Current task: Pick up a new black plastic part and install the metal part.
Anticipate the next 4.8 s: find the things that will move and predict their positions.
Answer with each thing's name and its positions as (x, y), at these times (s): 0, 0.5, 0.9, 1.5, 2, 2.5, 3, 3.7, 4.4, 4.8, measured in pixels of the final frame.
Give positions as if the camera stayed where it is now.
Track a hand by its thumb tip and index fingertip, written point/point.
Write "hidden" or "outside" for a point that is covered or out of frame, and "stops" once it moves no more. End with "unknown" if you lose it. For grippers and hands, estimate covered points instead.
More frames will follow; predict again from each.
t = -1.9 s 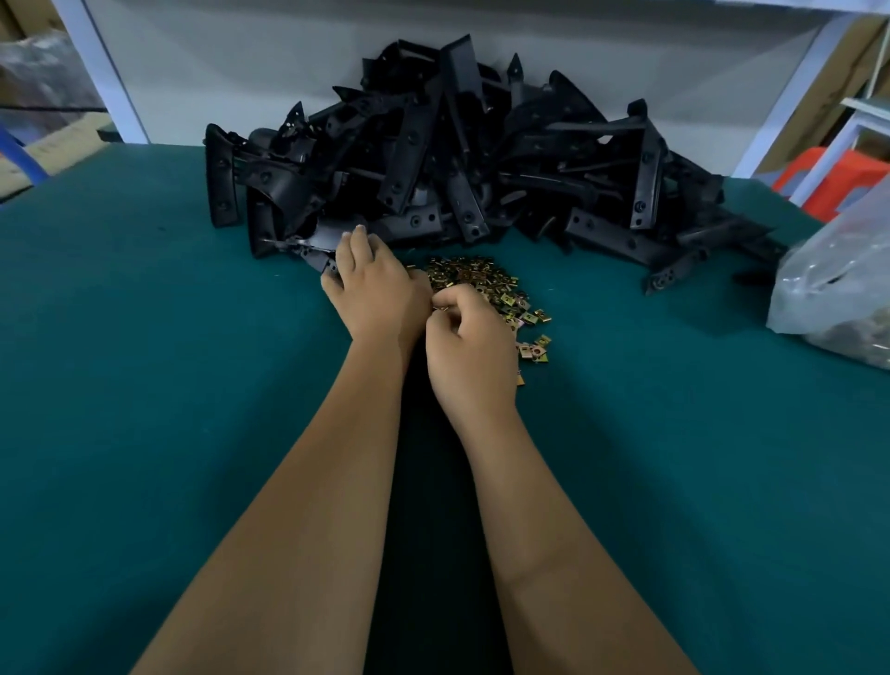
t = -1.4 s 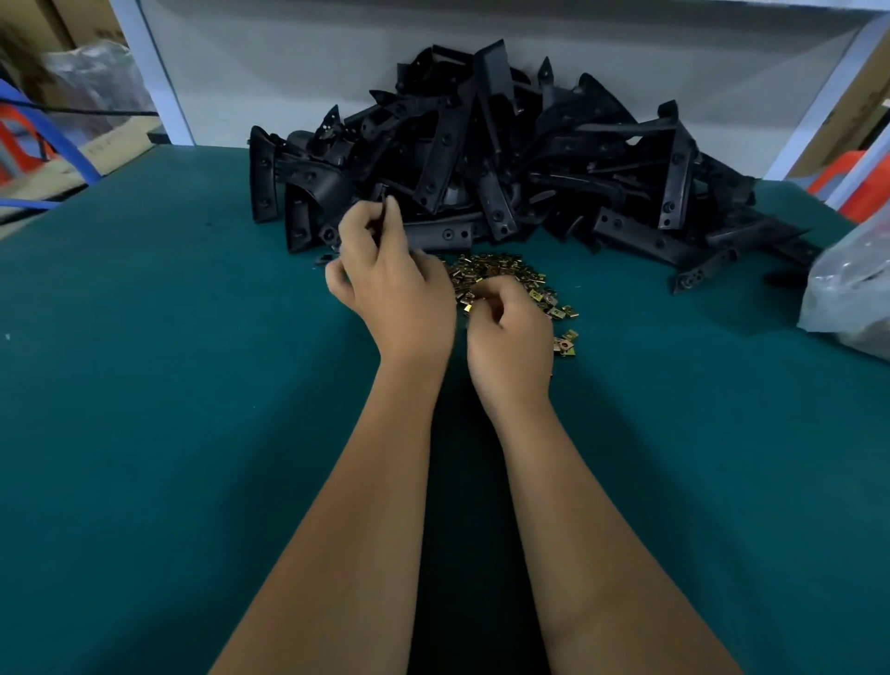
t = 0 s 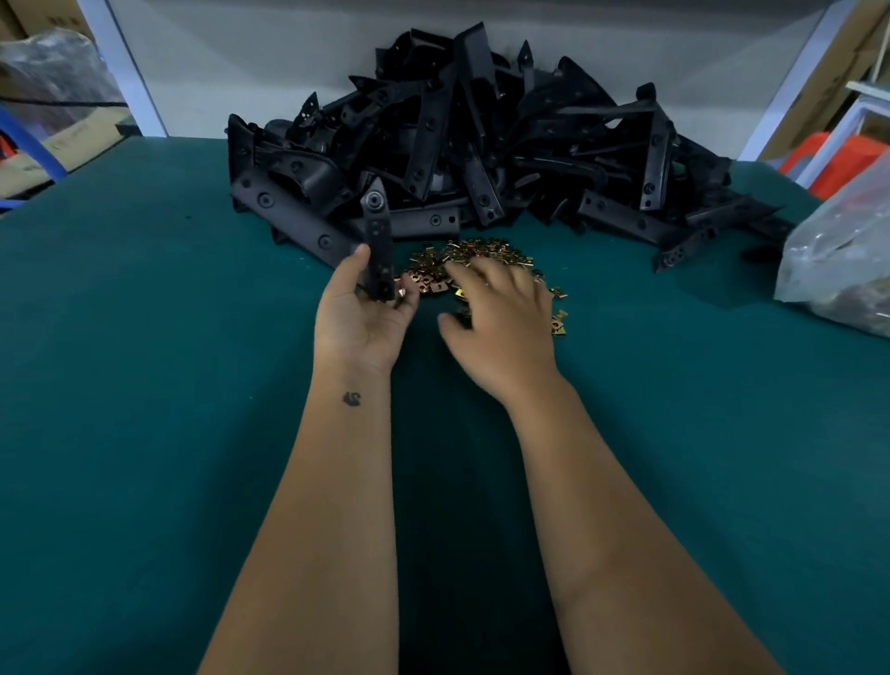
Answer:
black angled plastic part: (331, 244) (324, 246) (347, 244) (344, 243) (388, 238) (295, 250) (297, 248) (418, 233) (406, 229) (405, 231)
left hand: (380, 251)/(380, 257) (382, 250)/(380, 254) (399, 249)/(397, 256) (396, 248)/(393, 253) (437, 252)/(432, 254) (350, 241)/(344, 250) (355, 244)/(344, 257) (450, 265)/(389, 243) (462, 262)/(473, 245) (470, 267)/(470, 237)
right hand: (442, 308)/(449, 259) (430, 313)/(430, 301) (474, 279)/(470, 262) (446, 313)/(431, 309) (481, 274)/(480, 246) (500, 272)/(502, 245) (393, 327)/(400, 299) (492, 269)/(491, 250) (487, 269)/(486, 245) (485, 266)/(484, 243)

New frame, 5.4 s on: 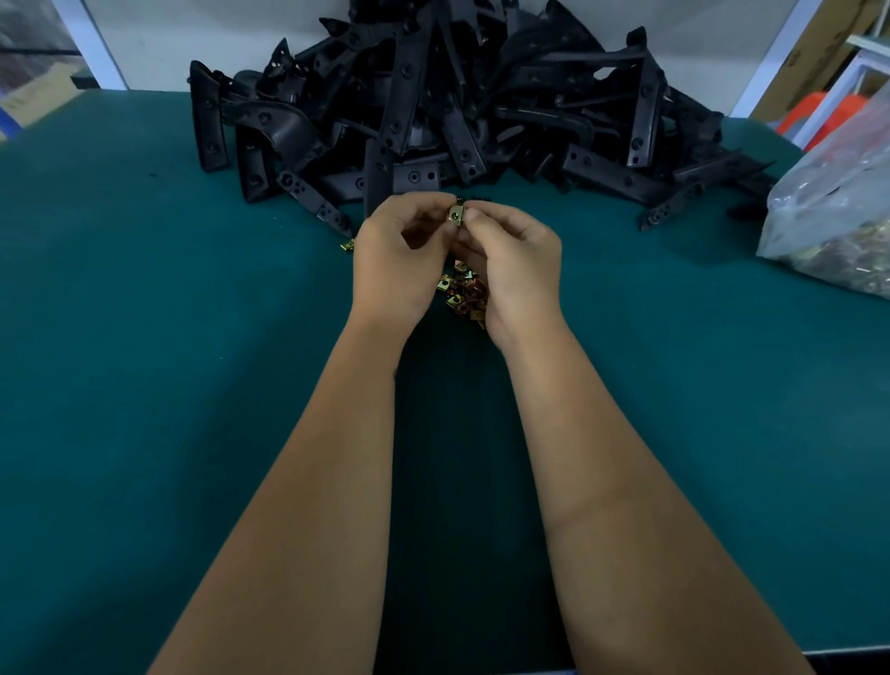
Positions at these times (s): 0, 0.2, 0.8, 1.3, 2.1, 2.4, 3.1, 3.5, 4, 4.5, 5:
black angled plastic part: (377, 184) (375, 185) (373, 188) (368, 185) (369, 188) (369, 188) (370, 188) (349, 194) stops
left hand: (446, 232)/(453, 206) (449, 235)/(465, 206) (451, 221)/(462, 197) (439, 214)/(451, 203) (441, 222)/(445, 203) (442, 222)/(446, 205) (450, 229)/(457, 217) (454, 246)/(449, 195) (438, 219)/(446, 202) (448, 222)/(448, 204) (440, 228)/(444, 198)
right hand: (465, 224)/(459, 213) (468, 224)/(463, 216) (467, 218)/(469, 202) (456, 220)/(451, 198) (459, 221)/(451, 208) (462, 220)/(453, 210) (474, 229)/(468, 235) (483, 216)/(467, 219) (470, 222)/(457, 216) (475, 220)/(458, 200) (466, 220)/(458, 209)

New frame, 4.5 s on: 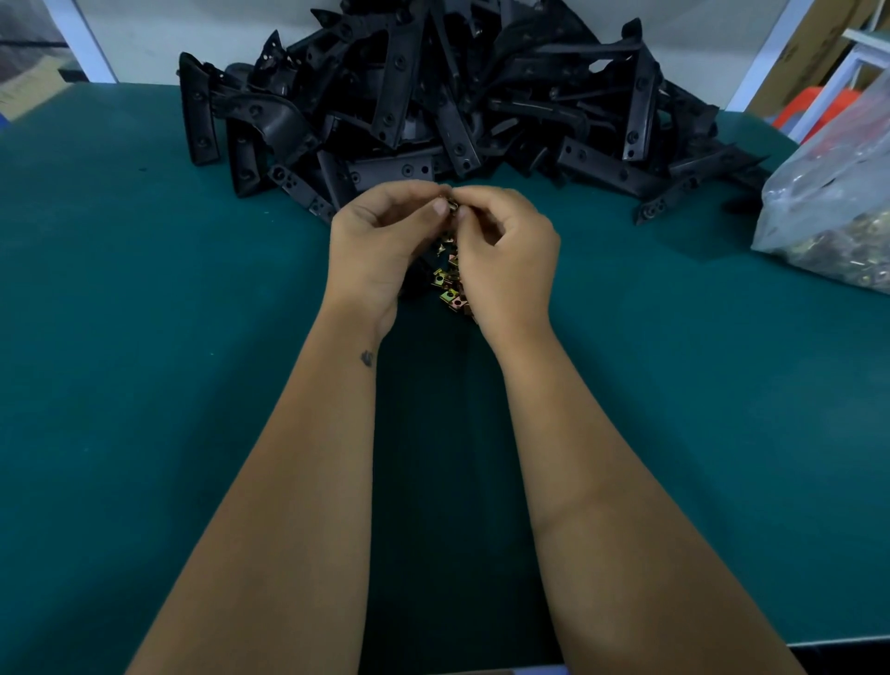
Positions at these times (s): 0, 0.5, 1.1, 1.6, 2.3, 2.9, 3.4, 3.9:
left hand: (441, 215)/(440, 197) (434, 222)/(437, 191) (438, 226)/(439, 197) (443, 235)/(436, 192) (441, 237)/(434, 192) (437, 214)/(433, 188) (444, 206)/(452, 205) (434, 202)/(453, 210)
right hand: (469, 213)/(451, 193) (459, 214)/(451, 203) (464, 212)/(454, 200) (465, 217)/(452, 208) (455, 225)/(446, 206) (452, 211)/(442, 205) (454, 206)/(444, 214) (454, 210)/(446, 215)

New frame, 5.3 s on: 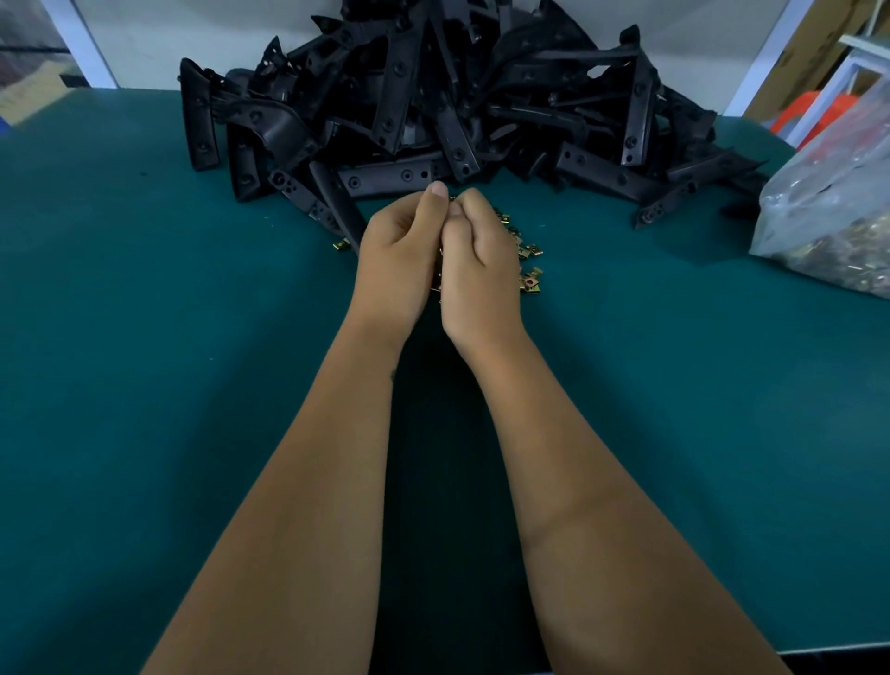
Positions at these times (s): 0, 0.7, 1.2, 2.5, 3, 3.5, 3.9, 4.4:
black angled plastic part: (342, 209) (346, 214) (342, 207) (330, 219) (340, 207) (371, 213) (373, 212) (372, 177)
brass metal clip: hidden hidden (424, 207) (574, 265) stops
left hand: (441, 187)/(455, 239) (429, 197)/(445, 238) (408, 176)/(457, 221) (350, 229)/(325, 197) (383, 196)/(353, 190) (397, 200)/(369, 207) (409, 214)/(382, 177) (436, 214)/(451, 201)
right hand: (448, 214)/(450, 246) (451, 208)/(452, 242) (431, 217)/(421, 205) (434, 300)/(452, 305) (442, 277)/(449, 274) (457, 250)/(446, 244) (458, 221)/(454, 207) (458, 222)/(461, 195)

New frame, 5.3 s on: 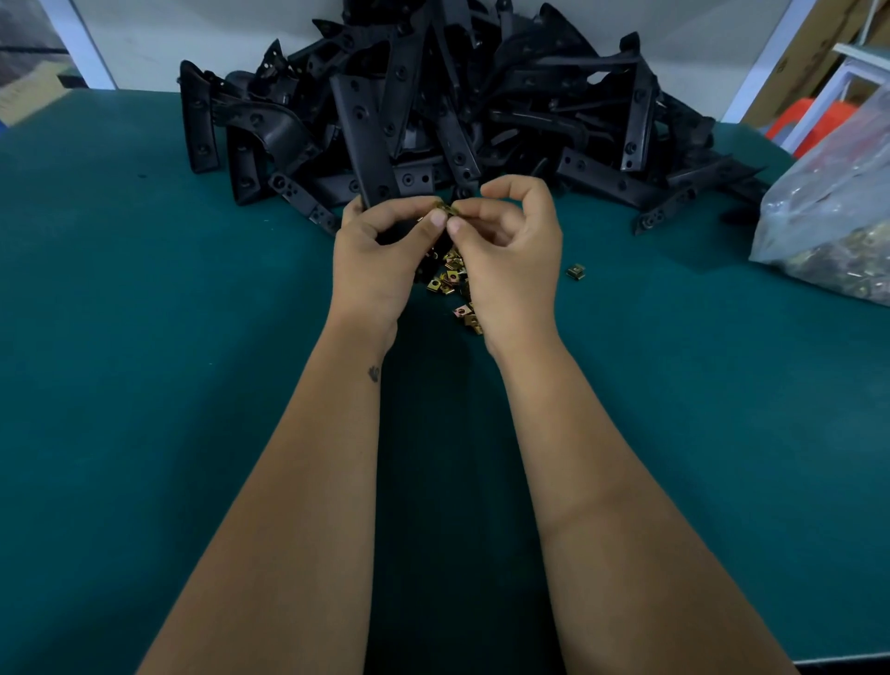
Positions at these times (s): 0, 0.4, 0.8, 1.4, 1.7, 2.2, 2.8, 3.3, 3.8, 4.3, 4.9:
brass metal clip: (442, 210) (445, 210) (433, 204) (396, 191) (410, 195) (414, 196) (424, 202) (421, 202) (422, 205) stops
left hand: (446, 214)/(445, 201) (444, 214)/(442, 201) (426, 203)/(428, 195) (389, 194)/(402, 206) (401, 195)/(411, 201) (404, 196)/(412, 198) (414, 203)/(422, 205) (411, 201)/(419, 208) (412, 206)/(421, 209) stops
right hand: (452, 224)/(483, 194) (451, 221)/(487, 191) (448, 226)/(478, 204) (459, 227)/(475, 190) (451, 232)/(467, 187) (452, 231)/(469, 190) (453, 228)/(476, 194) (458, 236)/(476, 201) (455, 222)/(470, 204) (453, 234)/(472, 211) (457, 225)/(475, 199)

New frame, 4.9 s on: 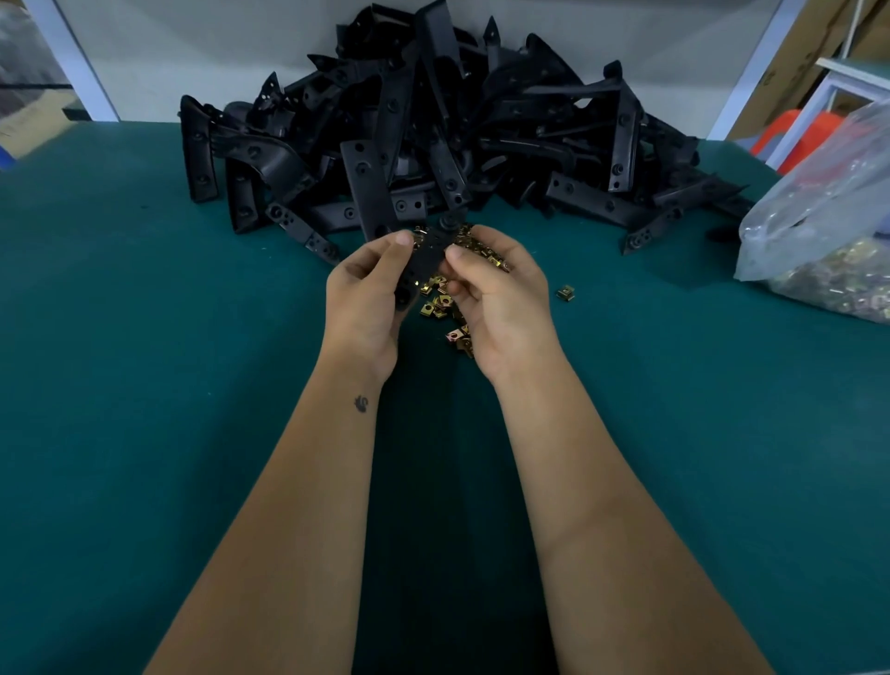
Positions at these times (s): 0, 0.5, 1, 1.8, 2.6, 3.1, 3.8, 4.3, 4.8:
black angled plastic part: (377, 216) (381, 214) (390, 219) (369, 209) (394, 205) (384, 213) (404, 213) (342, 235) (349, 230)
brass metal clip: (419, 237) (424, 238) (430, 246) (420, 236) (437, 242) (419, 237) (434, 236) (383, 215) (404, 219)
brass metal clip: hidden hidden hidden hidden hidden hidden hidden (451, 248) (409, 267)
left hand: (408, 240)/(417, 242) (414, 234)/(423, 239) (421, 240)/(430, 245) (397, 230)/(413, 249) (417, 238)/(432, 254) (404, 237)/(425, 254) (425, 247)/(438, 242) (370, 249)/(379, 236) (383, 242)/(387, 218)
right hand: (447, 253)/(464, 228) (444, 264)/(464, 238) (446, 271)/(467, 240) (446, 235)/(441, 285) (458, 237)/(458, 275) (463, 233)/(485, 210) (439, 244)/(444, 231) (450, 266)/(442, 253) (410, 271)/(402, 261)

